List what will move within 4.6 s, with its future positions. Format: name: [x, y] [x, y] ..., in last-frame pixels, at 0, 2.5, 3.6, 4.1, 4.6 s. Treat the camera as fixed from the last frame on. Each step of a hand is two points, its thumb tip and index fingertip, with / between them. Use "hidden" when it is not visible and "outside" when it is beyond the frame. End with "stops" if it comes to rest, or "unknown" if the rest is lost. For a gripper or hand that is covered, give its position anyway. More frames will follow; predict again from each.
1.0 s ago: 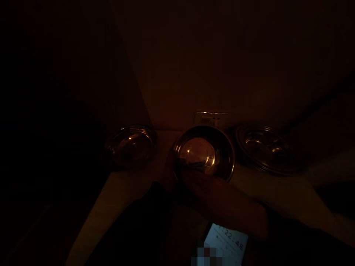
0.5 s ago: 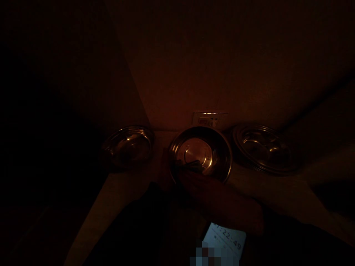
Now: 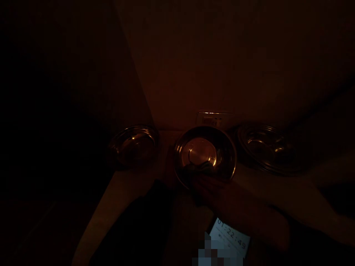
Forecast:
dark cleaning cloth: [198, 172] [198, 164] [191, 166] [197, 156] [190, 166]
right hand: [208, 194]/[189, 181] [204, 169]/[195, 155] [194, 170]/[185, 167] [199, 157]/[196, 155] [193, 169]/[188, 165]

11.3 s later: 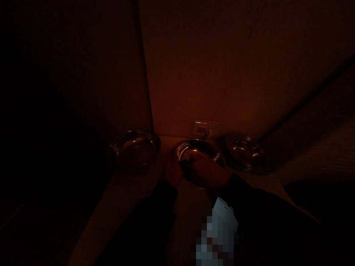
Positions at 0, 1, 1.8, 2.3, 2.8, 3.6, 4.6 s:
dark cleaning cloth: [186, 166] [188, 170] [193, 170] [194, 169] [185, 175] [189, 185] [183, 180]
right hand: [188, 171]/[185, 169] [189, 176]/[185, 173] [191, 184]/[186, 168] [199, 165]/[188, 159] [177, 172]/[170, 166] [183, 191]/[176, 189] [183, 184]/[179, 182]

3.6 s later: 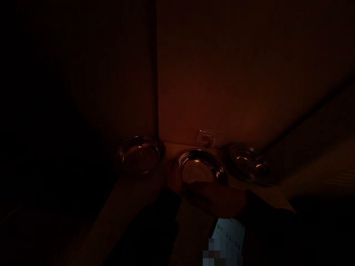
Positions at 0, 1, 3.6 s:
dark cleaning cloth: [194, 194] [188, 189] [191, 194]

